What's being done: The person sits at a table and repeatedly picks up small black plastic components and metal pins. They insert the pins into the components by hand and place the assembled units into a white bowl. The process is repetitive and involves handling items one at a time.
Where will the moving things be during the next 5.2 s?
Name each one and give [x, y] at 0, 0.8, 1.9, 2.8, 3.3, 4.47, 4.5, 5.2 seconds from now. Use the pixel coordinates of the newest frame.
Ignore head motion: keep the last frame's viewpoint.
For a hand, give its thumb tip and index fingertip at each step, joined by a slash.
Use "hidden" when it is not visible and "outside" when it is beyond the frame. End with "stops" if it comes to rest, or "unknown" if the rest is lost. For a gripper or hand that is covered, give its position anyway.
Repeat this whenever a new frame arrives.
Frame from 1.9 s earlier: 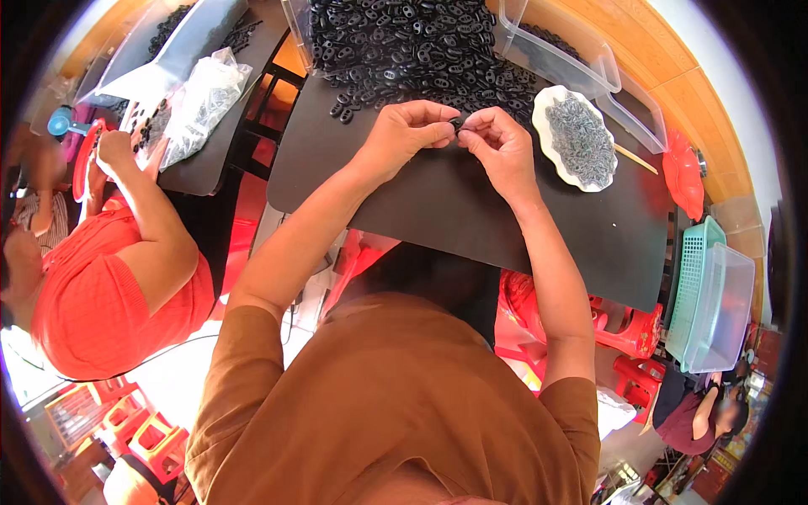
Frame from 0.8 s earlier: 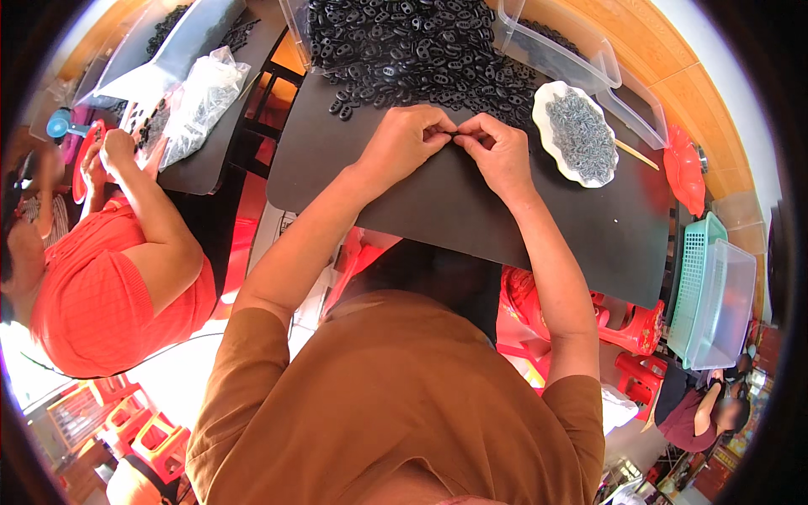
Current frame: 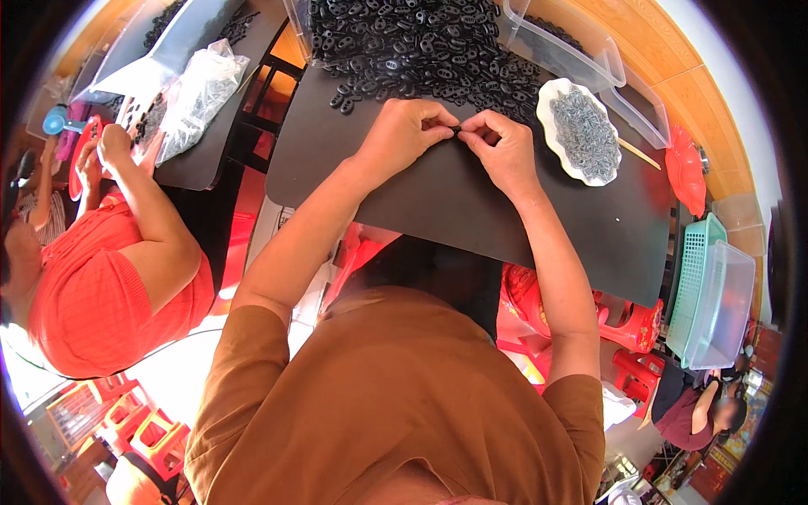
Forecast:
black plastic cord lock: [457, 130] [457, 133] [461, 121] [582, 8] hidden hidden hidden hidden
left hand: [448, 131]/[451, 123] [447, 134]/[449, 128] [452, 119]/[453, 114] [455, 128]/[461, 121] [481, 127]/[481, 114] [482, 99]/[484, 102] [484, 100]/[486, 102] [490, 99]/[493, 101]
right hand: [463, 135]/[466, 130] [466, 138]/[467, 136] [474, 120]/[467, 113] [587, 26]/[590, 16] [563, 120]/[564, 112] [573, 119]/[571, 111] [573, 119]/[571, 111] [548, 110]/[540, 106]

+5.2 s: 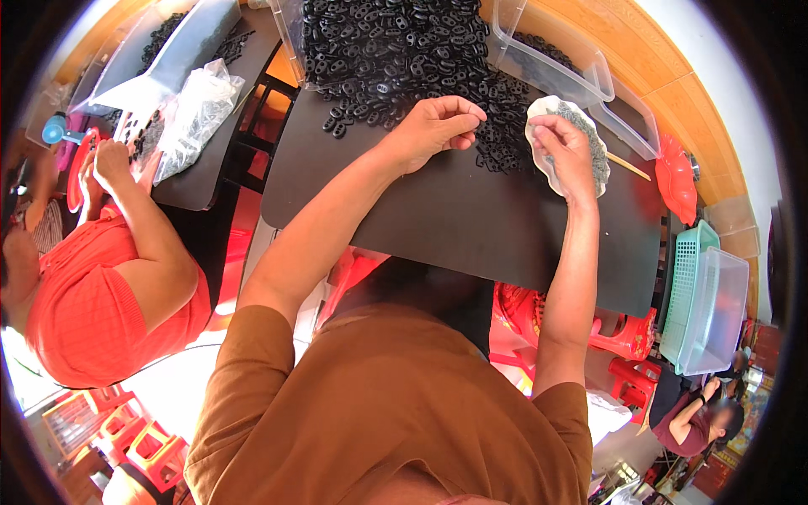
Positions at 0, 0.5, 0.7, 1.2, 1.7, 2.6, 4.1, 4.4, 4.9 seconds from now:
small metal pin: [532, 125] [488, 130] [486, 127] hidden hidden hidden hidden hidden hidden
right hand: [536, 129]/[529, 125] [492, 130]/[491, 128] [489, 132]/[488, 130] [536, 121]/[538, 119] [492, 133]/[490, 130] [499, 125]/[501, 127] [548, 133]/[552, 129] [487, 130]/[488, 124] [492, 133]/[492, 128]

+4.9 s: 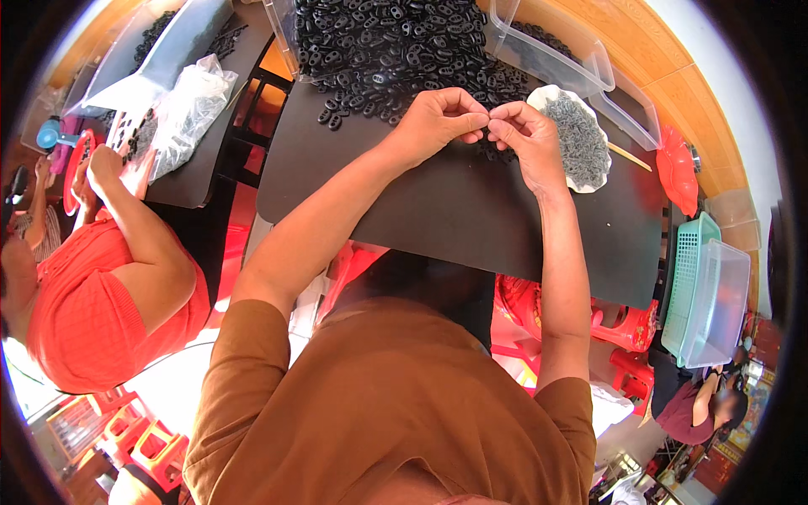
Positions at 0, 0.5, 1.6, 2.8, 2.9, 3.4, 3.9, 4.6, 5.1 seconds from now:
small black plastic insert: [489, 119] [483, 115] [489, 119] [487, 114] [487, 114] [485, 117] [485, 113] [488, 114] [473, 130]
left hand: [484, 118]/[484, 118] [475, 106]/[477, 102] [482, 118]/[483, 114] [482, 118]/[483, 109] [482, 118]/[483, 109] [479, 122]/[481, 112] [481, 117]/[480, 107] [485, 118]/[484, 109] [394, 106]/[398, 98]
right hand: [491, 123]/[491, 117] [490, 117]/[487, 112] [500, 117]/[496, 111] [493, 124]/[495, 120] [493, 125]/[495, 121] [492, 124]/[494, 121] [490, 121]/[494, 117] [491, 118]/[492, 119] [478, 131]/[479, 128]

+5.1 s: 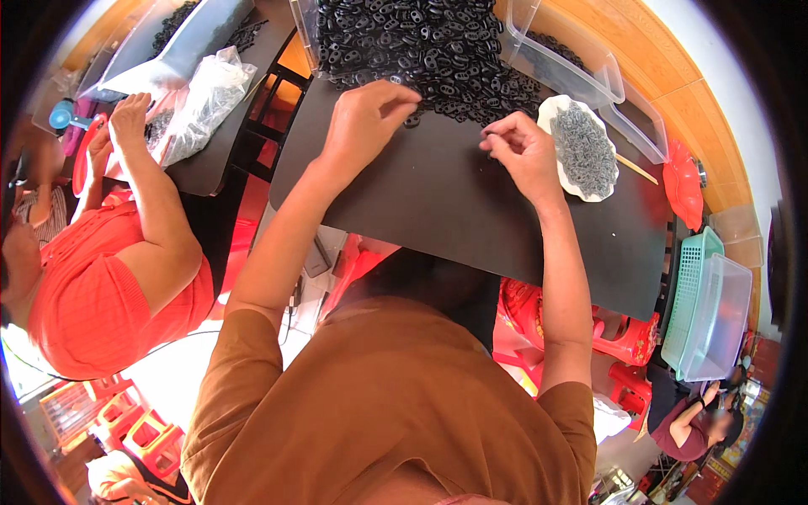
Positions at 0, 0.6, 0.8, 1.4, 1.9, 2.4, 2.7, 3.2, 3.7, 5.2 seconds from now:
small black plastic insert: [485, 135] [463, 146] [464, 144] [462, 144] [458, 148] [457, 149] [456, 150] [458, 150] hidden hidden
black oval plastic shell: [413, 119] [437, 134] [444, 139] [458, 126] [460, 133] [464, 136] [464, 140] [462, 146] [462, 155] hidden
left hand: [410, 107]/[414, 99] [432, 145]/[438, 139] [436, 139]/[445, 134] [450, 124]/[456, 119] [452, 135]/[457, 125] [455, 140]/[458, 130] [455, 143]/[458, 134] [453, 146]/[457, 140] [452, 153]/[453, 149] [457, 146]/[461, 138]
right hand: [489, 136]/[491, 133] [469, 152]/[468, 141] [470, 148]/[468, 138] [466, 148]/[474, 138] [463, 150]/[471, 134] [462, 152]/[471, 131] [460, 151]/[470, 132] [461, 153]/[471, 141] [465, 163]/[472, 153] [499, 131]/[500, 120]

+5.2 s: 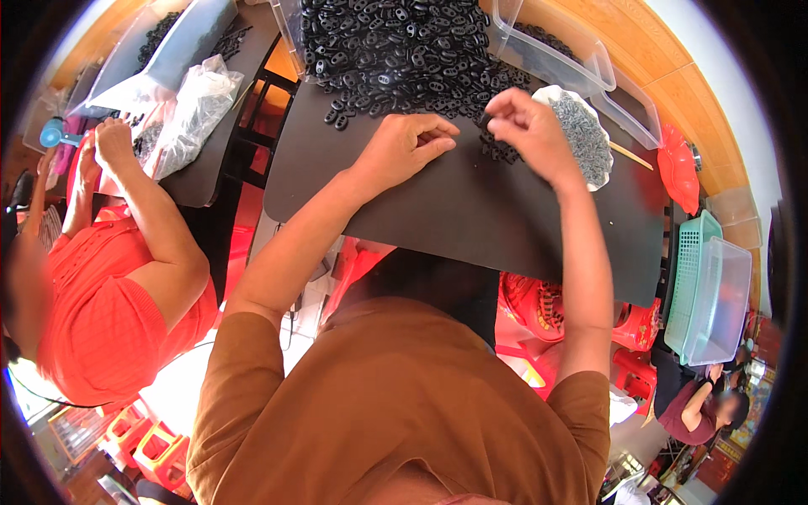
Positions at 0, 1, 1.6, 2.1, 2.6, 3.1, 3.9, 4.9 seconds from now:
small metal pin: hidden hidden hidden hidden hidden [552, 117] [506, 120] [510, 115]
left hand: [449, 143]/[453, 134] [456, 157]/[469, 142] [485, 147]/[488, 135] [472, 127]/[476, 124] [481, 121]/[485, 108] [478, 118]/[483, 116] [486, 128]/[489, 122] [488, 122]/[484, 124]
right hand: [491, 125]/[492, 113] outside/[503, 468] [529, 131]/[534, 120] [558, 130]/[557, 128] [566, 121]/[570, 120] [563, 119]/[560, 113] [510, 126]/[509, 116] [513, 121]/[515, 116]

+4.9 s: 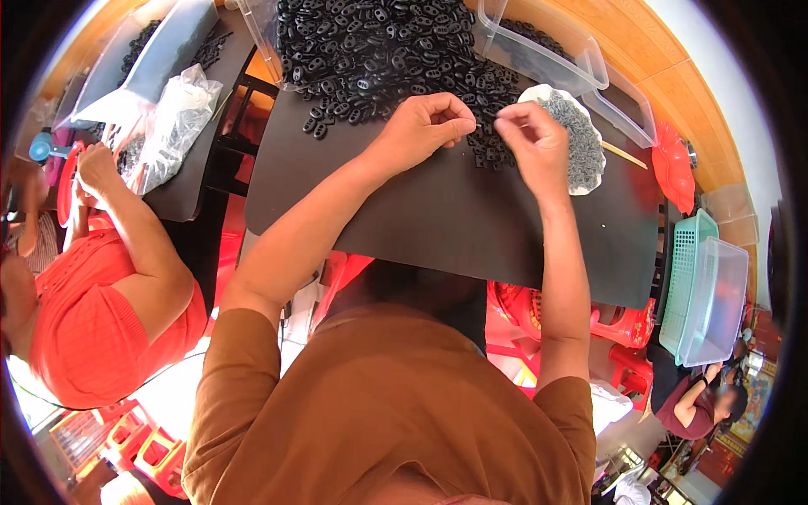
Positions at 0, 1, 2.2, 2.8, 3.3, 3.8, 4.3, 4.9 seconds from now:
small black plastic insert: [475, 124] [472, 122] [472, 125] [470, 129] [471, 132] [480, 120] [528, 107] [525, 107]
small metal pin: [496, 117] [478, 121] [476, 127] hidden hidden hidden hidden hidden
left hand: [473, 126]/[469, 127] [465, 126]/[466, 118] [466, 129]/[464, 119] [467, 133]/[461, 127] [466, 129]/[461, 125] [462, 126]/[461, 115] [437, 142]/[432, 139] [422, 131]/[427, 120]
right hand: [499, 123]/[501, 118] [481, 125]/[481, 119] [478, 129]/[482, 125] [475, 134]/[475, 128] [477, 131]/[481, 130] [481, 127]/[484, 119] [527, 110]/[530, 99] [526, 112]/[528, 103]

